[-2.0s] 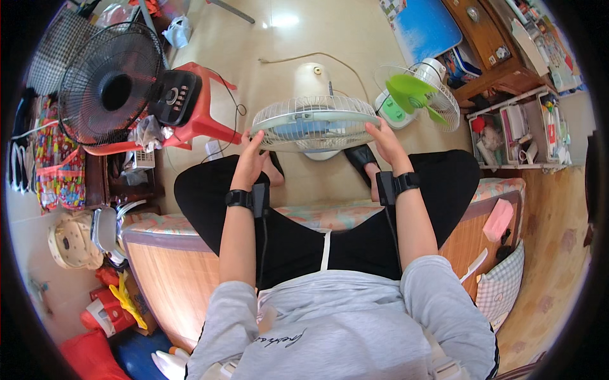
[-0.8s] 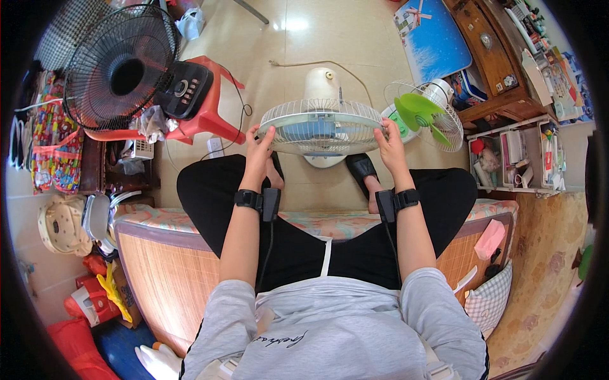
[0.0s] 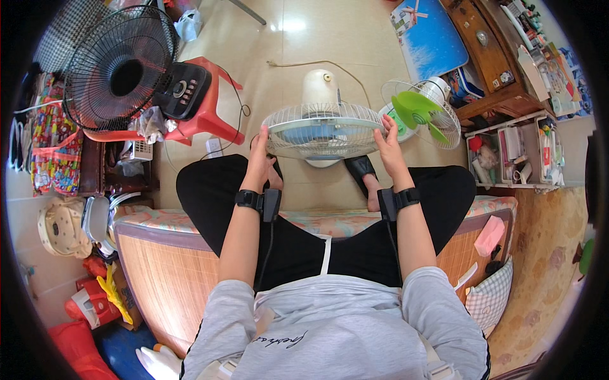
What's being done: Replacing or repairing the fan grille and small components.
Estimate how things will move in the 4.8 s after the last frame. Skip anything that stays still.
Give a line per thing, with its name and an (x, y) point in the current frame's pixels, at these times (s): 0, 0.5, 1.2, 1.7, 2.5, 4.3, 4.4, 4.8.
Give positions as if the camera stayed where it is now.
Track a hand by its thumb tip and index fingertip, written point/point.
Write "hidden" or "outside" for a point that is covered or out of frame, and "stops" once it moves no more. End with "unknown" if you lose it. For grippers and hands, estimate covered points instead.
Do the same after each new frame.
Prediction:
white wire front fan grille with blue hub: (324, 136) (323, 155) (328, 170) (325, 172) (327, 180) (340, 186) (340, 187) (374, 214)
white table fan with blue blades: (322, 105) (324, 119) stops
left hand: (260, 127)/(265, 132) (260, 138)/(272, 150) (277, 164)/(277, 160) (275, 165)/(276, 166) (273, 162)/(276, 168) (281, 177)/(287, 174) (280, 177)/(286, 175) (298, 194)/(305, 192)
right hand: (377, 128)/(382, 118) (377, 145)/(381, 133) (381, 161)/(386, 147) (379, 165)/(384, 150) (381, 163)/(377, 163) (398, 165)/(393, 166) (400, 163)/(396, 166) (447, 183)/(440, 185)

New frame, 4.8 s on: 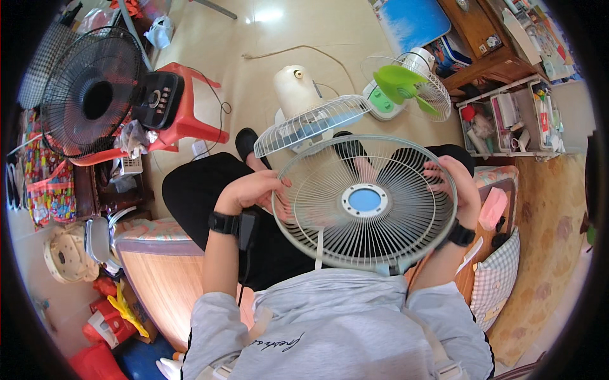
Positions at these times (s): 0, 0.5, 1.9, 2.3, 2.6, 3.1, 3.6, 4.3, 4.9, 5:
white wire front fan grille with blue hub: (364, 199) (353, 208) (356, 224) (357, 224) (362, 231) (363, 236) (355, 236) (324, 242) (321, 213) (325, 212)
left hand: (282, 188)/(290, 184) (272, 194)/(282, 172) (270, 153)/(274, 148) (263, 149)/(266, 131) (274, 155)/(281, 133) (270, 161)/(291, 132) (279, 168)/(296, 133) (250, 206)/(263, 173) (258, 196)/(267, 183) (260, 199)/(270, 188)
right hand: (440, 159)/(434, 162) (436, 180)/(431, 167) (417, 124)/(423, 124) (420, 122)/(428, 118) (392, 120)/(393, 113) (366, 112)/(372, 98) (366, 115)/(374, 107) (408, 209)/(398, 202) (386, 181)/(379, 177) (387, 181)/(379, 177)

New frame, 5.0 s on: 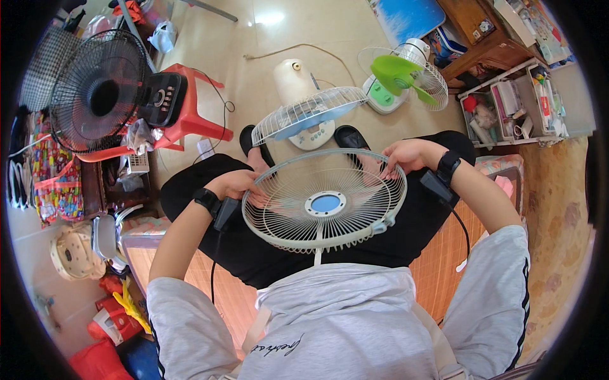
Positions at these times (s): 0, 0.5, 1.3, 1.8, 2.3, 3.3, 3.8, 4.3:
white wire front fan grille with blue hub: (325, 203) (332, 179) (317, 157) (317, 152) (317, 152) (320, 149) (316, 141) (313, 135)
left hand: (261, 192)/(271, 182) (265, 176)/(271, 175) (264, 157)/(266, 153) (264, 157)/(266, 157) (264, 157)/(266, 151) (265, 156)/(269, 154) (259, 151)/(268, 153) (255, 144)/(264, 148)
right hand: (387, 169)/(379, 166) (392, 147)/(387, 145) (367, 135)/(370, 138) (367, 122)/(370, 127) (368, 122)/(370, 128) (369, 117)/(372, 124) (368, 108)/(373, 115) (366, 107)/(370, 117)

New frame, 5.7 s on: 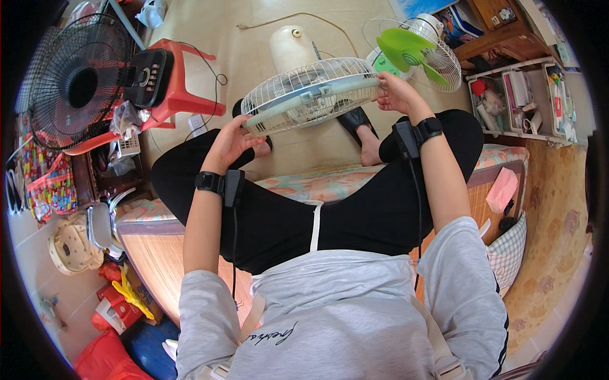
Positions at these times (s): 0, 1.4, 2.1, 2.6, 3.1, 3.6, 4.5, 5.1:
left hand: (246, 116)/(258, 116) (238, 109)/(250, 117) (238, 115)/(250, 123) (246, 131)/(249, 129) (249, 135)/(250, 129) (242, 128)/(249, 127) (237, 121)/(246, 119) (231, 109)/(243, 106)

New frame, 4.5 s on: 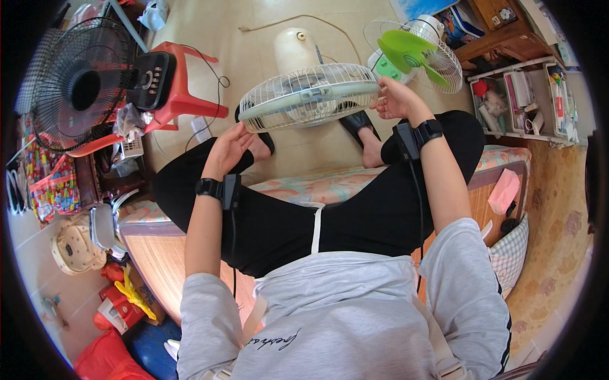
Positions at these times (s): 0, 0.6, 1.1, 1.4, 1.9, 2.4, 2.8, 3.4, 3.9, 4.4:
left hand: (239, 123)/(248, 122) (233, 112)/(245, 109) (232, 109)/(242, 107) (234, 109)/(244, 107) (234, 108)/(245, 107) (235, 108)/(247, 106) (237, 105)/(245, 101) (242, 106)/(246, 102) (246, 110)/(248, 104) (249, 111)/(250, 107)
right hand: (377, 84)/(372, 97) (373, 85)/(369, 95) (369, 85)/(369, 93) (372, 84)/(374, 90) (374, 82)/(379, 91) (372, 90)/(375, 93) (371, 90)/(367, 77) (375, 86)/(372, 80) stops

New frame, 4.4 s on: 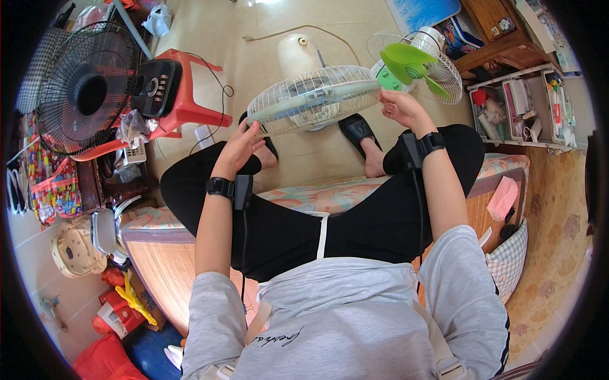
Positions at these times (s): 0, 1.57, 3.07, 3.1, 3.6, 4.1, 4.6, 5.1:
left hand: (255, 122)/(255, 117) (259, 123)/(268, 127) (256, 117)/(257, 118) (256, 117)/(257, 117) (258, 114)/(256, 113) (247, 110)/(260, 115) (243, 111)/(260, 118) (242, 118)/(253, 119)
right hand: (381, 92)/(379, 94) (383, 89)/(375, 89) (358, 93)/(370, 71) (356, 93)/(370, 70) (351, 89)/(370, 70) (355, 90)/(370, 71) (370, 78)/(369, 72) (373, 73)/(365, 78)

